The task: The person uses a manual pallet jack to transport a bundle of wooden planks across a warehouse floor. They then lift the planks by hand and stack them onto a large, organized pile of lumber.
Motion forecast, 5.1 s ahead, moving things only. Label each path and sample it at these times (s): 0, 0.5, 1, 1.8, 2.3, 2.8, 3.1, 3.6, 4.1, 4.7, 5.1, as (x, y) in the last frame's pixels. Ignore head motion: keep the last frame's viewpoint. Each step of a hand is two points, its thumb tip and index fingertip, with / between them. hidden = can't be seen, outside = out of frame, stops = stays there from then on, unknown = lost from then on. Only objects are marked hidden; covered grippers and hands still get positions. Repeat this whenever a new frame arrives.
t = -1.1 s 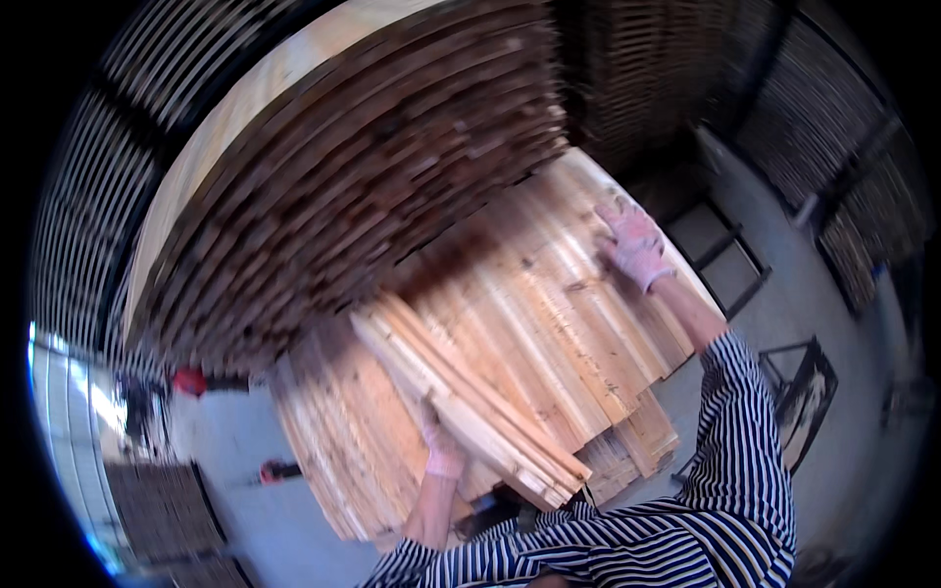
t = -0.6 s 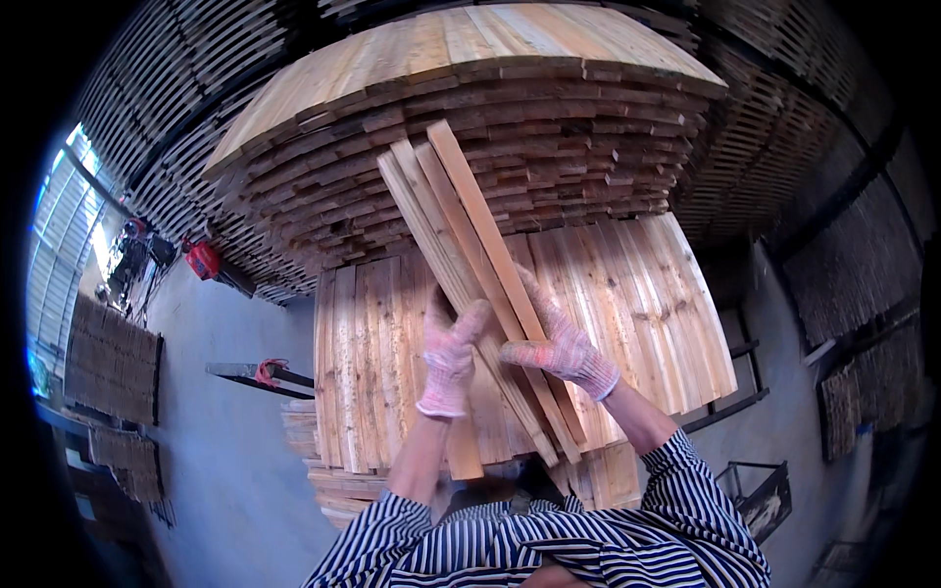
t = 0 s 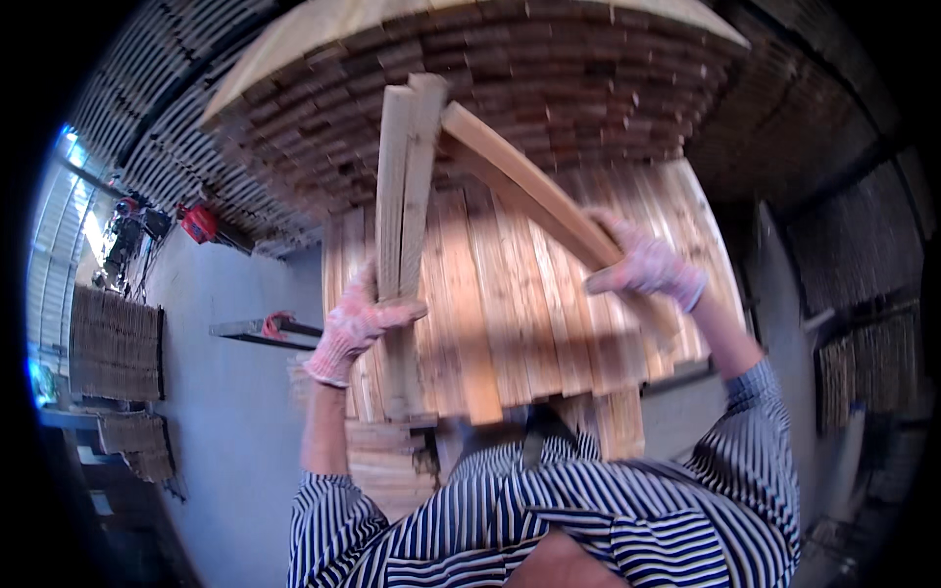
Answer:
wooden plank: (413, 243) (435, 392) (381, 393) stops
wooden plank: (391, 243) (436, 381) (445, 344) (381, 233) (405, 219) stops
reddish wooden plank: (551, 228) (636, 344) (632, 338) stops
reddish wooden plank: (566, 213) (637, 334) (647, 297) (584, 192) (606, 185) stops
bundle of pale wooden planks: hidden hidden hidden hidden hidden (358, 428) (358, 428) (362, 442) (359, 441) (350, 451) (354, 448)
left hand: (421, 312)/(402, 262) (428, 406)/(418, 364) (426, 373)/(422, 326) (425, 228)/(406, 198) (366, 458)/(354, 462) (417, 493)/(428, 495) (412, 461)/(416, 464) (400, 455)/(399, 470) (391, 450)/(394, 457) (400, 459)/(389, 461) (393, 450)/(389, 456)
right hand: (588, 290)/(583, 214) (664, 348)/(648, 311) (674, 317)/(658, 276) (626, 205)/(602, 167) (444, 389)/(418, 358) (412, 456)/(412, 442) (425, 428)/(421, 406) (415, 439)/(413, 415) (401, 413)/(415, 417) (406, 448)/(423, 436) (403, 439)/(416, 444)

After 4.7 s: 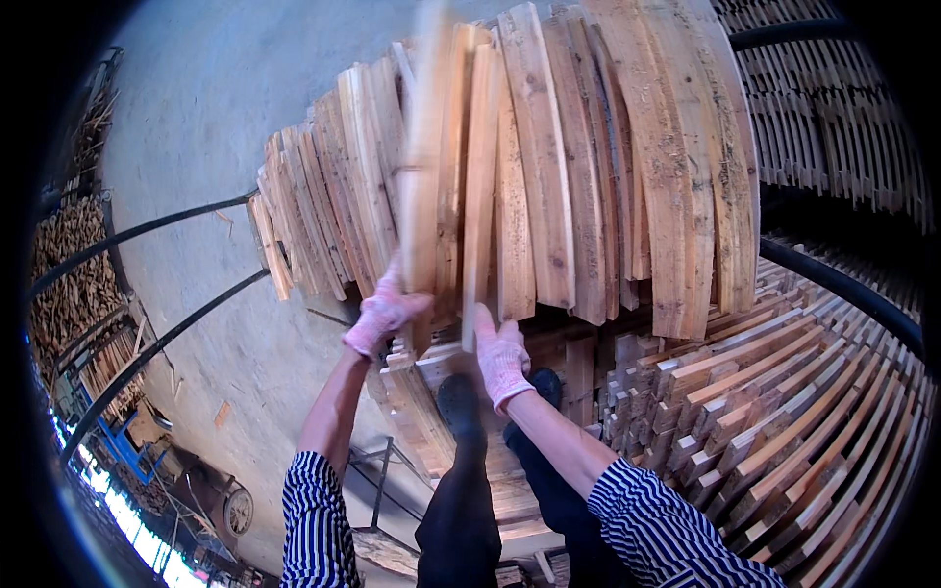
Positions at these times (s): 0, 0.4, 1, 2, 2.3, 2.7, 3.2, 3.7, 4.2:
bundle of pale wooden planks: (456, 184) (467, 191) (450, 208) hidden hidden hidden hidden hidden hidden
narrow wooden plank: hidden (510, 208) (509, 218) hidden hidden hidden hidden hidden outside
left hand: (433, 290)/(411, 244) (452, 265)/(421, 230) (473, 314)/(484, 310) unknown
right hand: (471, 311)/(503, 331) (498, 303)/(475, 310) (475, 323)/(546, 270) unknown

